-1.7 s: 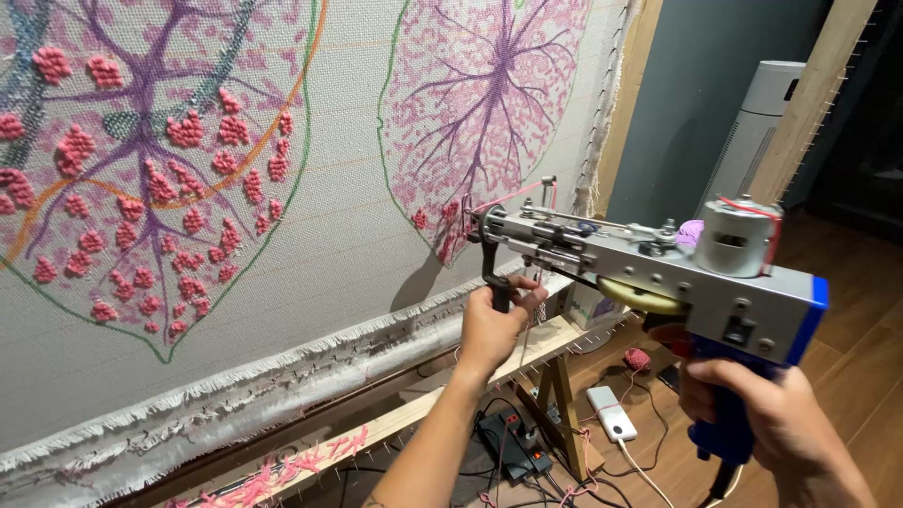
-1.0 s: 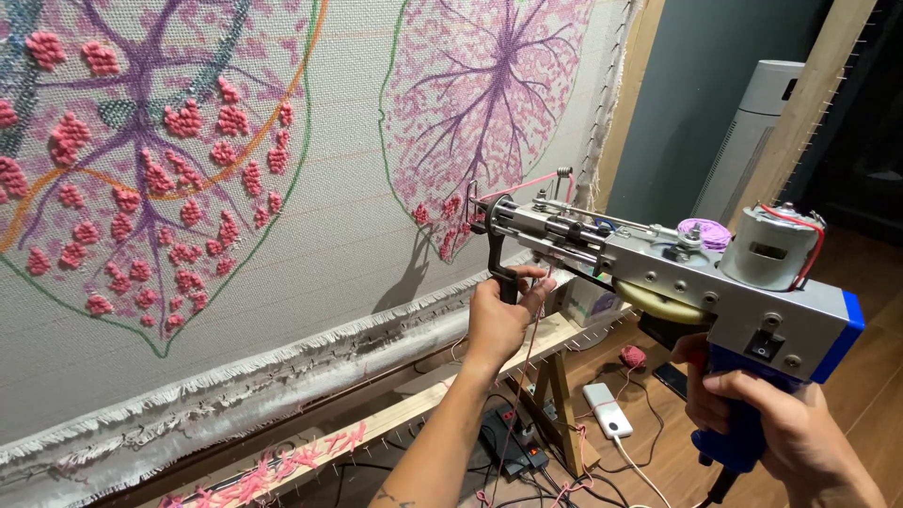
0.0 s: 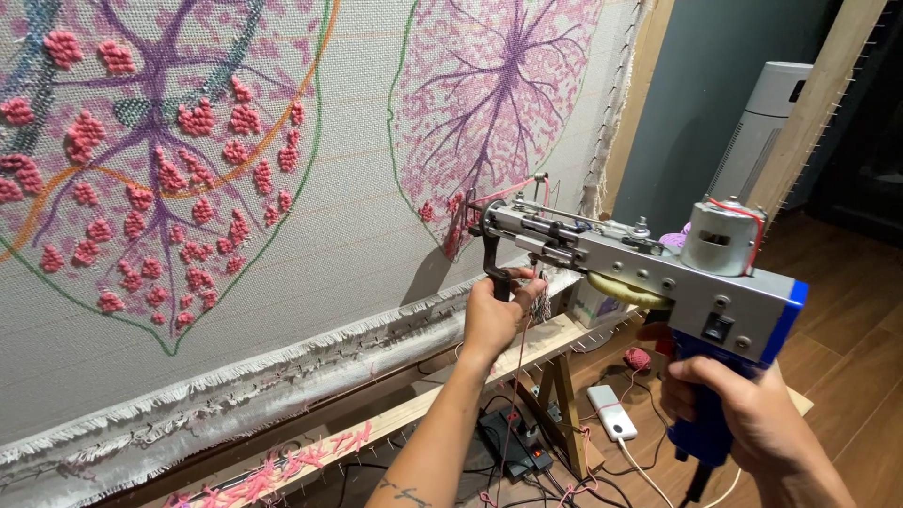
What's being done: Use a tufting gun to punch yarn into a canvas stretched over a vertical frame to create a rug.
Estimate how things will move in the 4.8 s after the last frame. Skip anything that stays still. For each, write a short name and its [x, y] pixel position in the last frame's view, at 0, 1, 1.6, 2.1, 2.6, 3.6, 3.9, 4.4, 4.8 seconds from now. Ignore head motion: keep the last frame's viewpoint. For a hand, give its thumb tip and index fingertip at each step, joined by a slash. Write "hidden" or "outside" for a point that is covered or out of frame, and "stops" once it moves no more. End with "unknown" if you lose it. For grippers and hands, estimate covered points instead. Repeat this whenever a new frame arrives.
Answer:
silver and blue tufting gun: [642, 272] [601, 235] [590, 234] [692, 251] [741, 254] [475, 360] [506, 343] [487, 344] [479, 350]
pink yarn strand: [523, 339] [506, 310] [506, 310] [551, 320] [561, 330] [412, 401] stops
left hand: [542, 284]/[531, 282] [508, 256]/[504, 254] [517, 259]/[507, 247] [565, 277]/[580, 276] [584, 261]/[593, 255] [376, 331]/[383, 346] [388, 327]/[394, 330] [377, 331]/[382, 332] [373, 337]/[377, 341]
right hand: [680, 365]/[684, 366] [624, 316]/[600, 304] [634, 319]/[624, 286] [752, 356]/[726, 320] [793, 374]/[761, 329] [471, 203]/[474, 197] [473, 194]/[475, 191] [479, 218]/[472, 209] [451, 223]/[452, 211]

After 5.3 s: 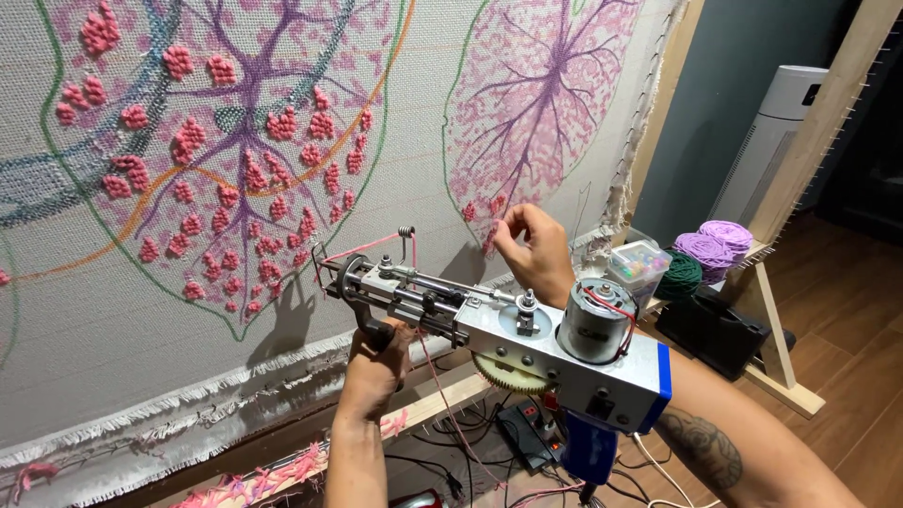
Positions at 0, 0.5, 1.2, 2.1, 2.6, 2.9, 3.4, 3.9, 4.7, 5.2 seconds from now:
silver and blue tufting gun: [511, 343] [509, 353] [556, 327] [501, 301] [528, 298] [517, 295] [530, 306] [523, 274] [568, 247] [624, 247]
pink yarn strand: [439, 392] [439, 392] [461, 388] [741, 294] [716, 256] [697, 227] [655, 164] [534, 416] stops
left hand: [408, 324]/[414, 335] [399, 326]/[402, 329] [446, 314]/[452, 321] [401, 304]/[410, 314] [422, 304]/[435, 309] [411, 301]/[424, 304] [427, 303]/[443, 312] [418, 297]/[431, 294] [457, 284]/[464, 285] [503, 273]/[503, 270]
right hand: [499, 227]/[506, 229] [531, 227]/[536, 197] [477, 386]/[447, 347] [858, 184]/[835, 206] unknown

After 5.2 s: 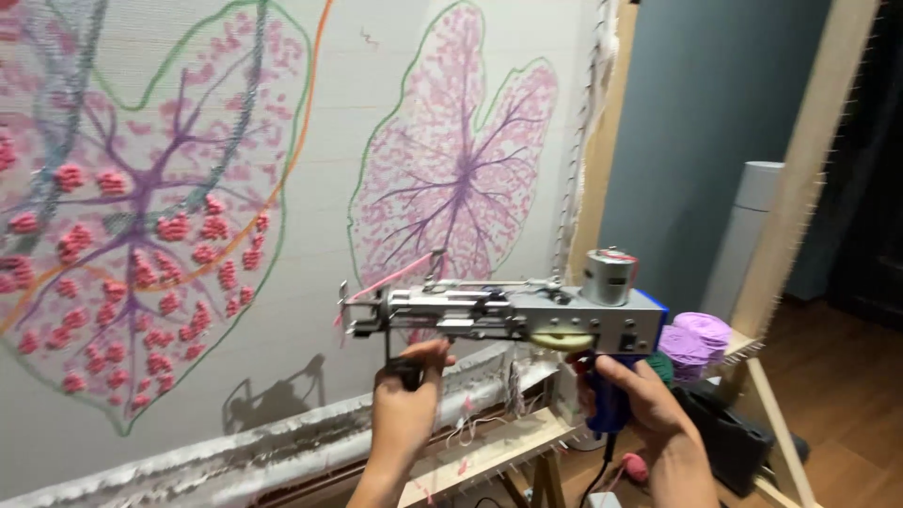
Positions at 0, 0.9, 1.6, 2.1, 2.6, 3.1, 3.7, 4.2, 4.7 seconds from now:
silver and blue tufting gun: [553, 317] [559, 307] [591, 298] [625, 291] [677, 279] [643, 291] [603, 301] [583, 305] [553, 309]
left hand: [438, 353]/[441, 349] [471, 363]/[471, 360] [503, 362]/[489, 347] [524, 348]/[516, 355] [577, 344]/[556, 337] [534, 341]/[522, 347] [484, 340]/[478, 359] [456, 351]/[439, 378] [424, 358]/[408, 381]
right hand: [602, 361]/[578, 363] [609, 341]/[586, 350] [645, 337]/[628, 333] [678, 331]/[662, 328] [724, 326]/[706, 338] [688, 338]/[676, 337] [646, 360]/[634, 358] [631, 373]/[613, 365] [602, 379]/[580, 364]

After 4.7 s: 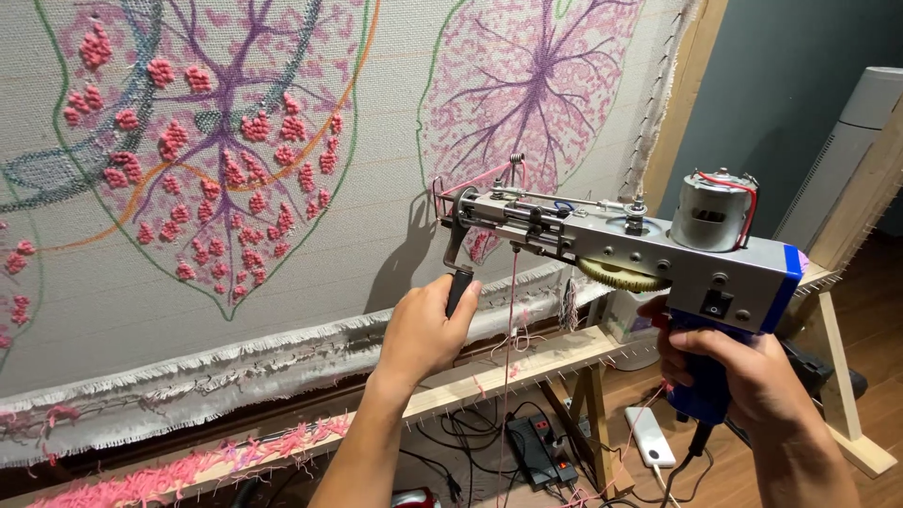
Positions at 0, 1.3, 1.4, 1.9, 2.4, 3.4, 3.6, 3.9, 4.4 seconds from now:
silver and blue tufting gun: [632, 251] [549, 218] [550, 215] [603, 227] [662, 229] [584, 236] [563, 231] [559, 218] [581, 211]
pink yarn strand: [511, 325] [511, 325] [511, 325] [511, 325] [509, 309] [478, 316] stops
left hand: [478, 285]/[459, 307] [431, 244]/[423, 250] [431, 242]/[424, 248] [487, 257]/[502, 244] [520, 266]/[535, 270] [501, 267]/[502, 271] [482, 261]/[482, 262] [479, 252]/[479, 254] [497, 245]/[497, 230]
right hand: [679, 337]/[653, 317] [566, 306]/[570, 298] [570, 304]/[572, 296] [632, 317]/[627, 303] [699, 328]/[682, 308] [615, 329]/[620, 326] [580, 318]/[583, 318] [572, 304]/[573, 304] [605, 300]/[608, 298]

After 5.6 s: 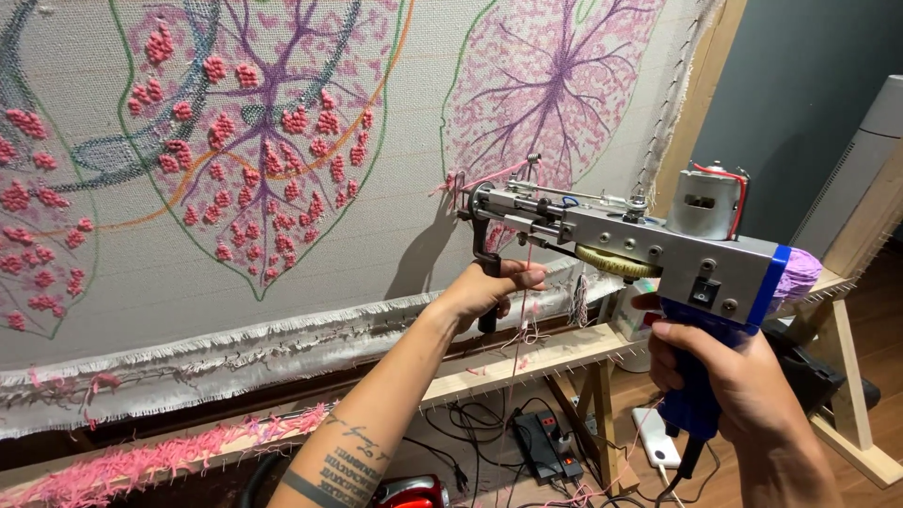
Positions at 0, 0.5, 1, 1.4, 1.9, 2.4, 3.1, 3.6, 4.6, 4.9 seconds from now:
silver and blue tufting gun: [628, 240] [581, 228] [571, 213] [589, 210] [660, 228] [699, 229] [661, 239] [628, 249] stops
pink yarn strand: [522, 317] [498, 315] stops
left hand: [537, 274]/[543, 275] [511, 256]/[512, 255] [503, 245]/[501, 238] [504, 244]/[514, 229] [528, 259]/[546, 257] [479, 220]/[451, 218] [445, 211]/[439, 206] [495, 269]/[474, 258] [506, 279]/[511, 275] [503, 278]/[507, 276]
right hand: [660, 328]/[654, 322] [604, 307]/[605, 300] [587, 289]/[590, 287] [608, 290]/[603, 280] [693, 316]/[675, 301] [730, 325]/[717, 331] [698, 334]/[693, 320] [667, 339]/[659, 326] [675, 335]/[667, 326] [661, 336]/[660, 329]

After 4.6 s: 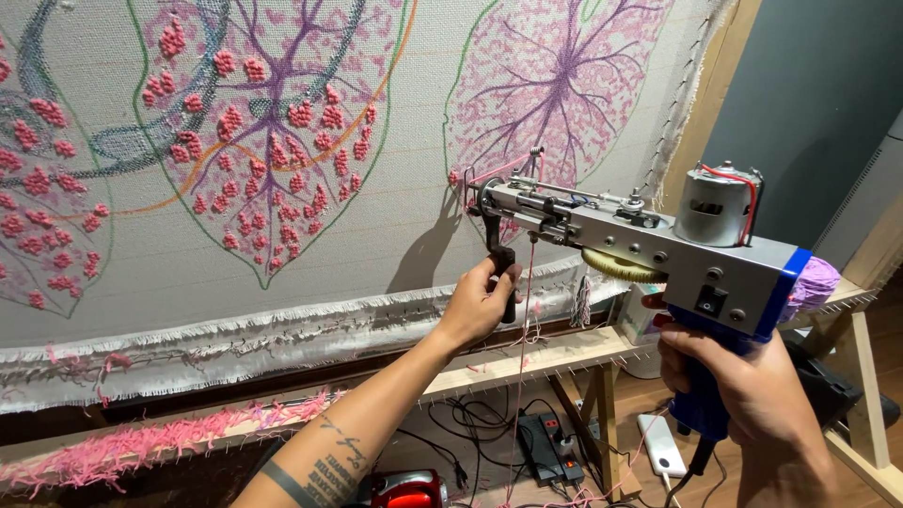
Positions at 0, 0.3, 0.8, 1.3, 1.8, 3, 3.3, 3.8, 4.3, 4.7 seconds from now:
silver and blue tufting gun: [638, 247] [631, 245] [566, 235] [566, 235] [571, 220] [628, 254] [605, 238] [583, 223] [615, 220] [675, 241]
left hand: [515, 273]/[520, 270] [511, 273]/[516, 270] [477, 254]/[479, 256] [465, 244]/[457, 248] [470, 238]/[465, 238] [538, 279]/[544, 283] [533, 259]/[538, 264] [526, 238]/[526, 243] [530, 239]/[540, 238] [551, 255]/[564, 260]
right hand: [680, 334]/[673, 325] [666, 335]/[666, 328] [583, 322]/[587, 319] [567, 314]/[569, 313] [576, 302]/[578, 299] [653, 341]/[643, 327] [625, 322]/[627, 317] [593, 300]/[597, 295] [634, 304]/[640, 302] [707, 338]/[700, 333]

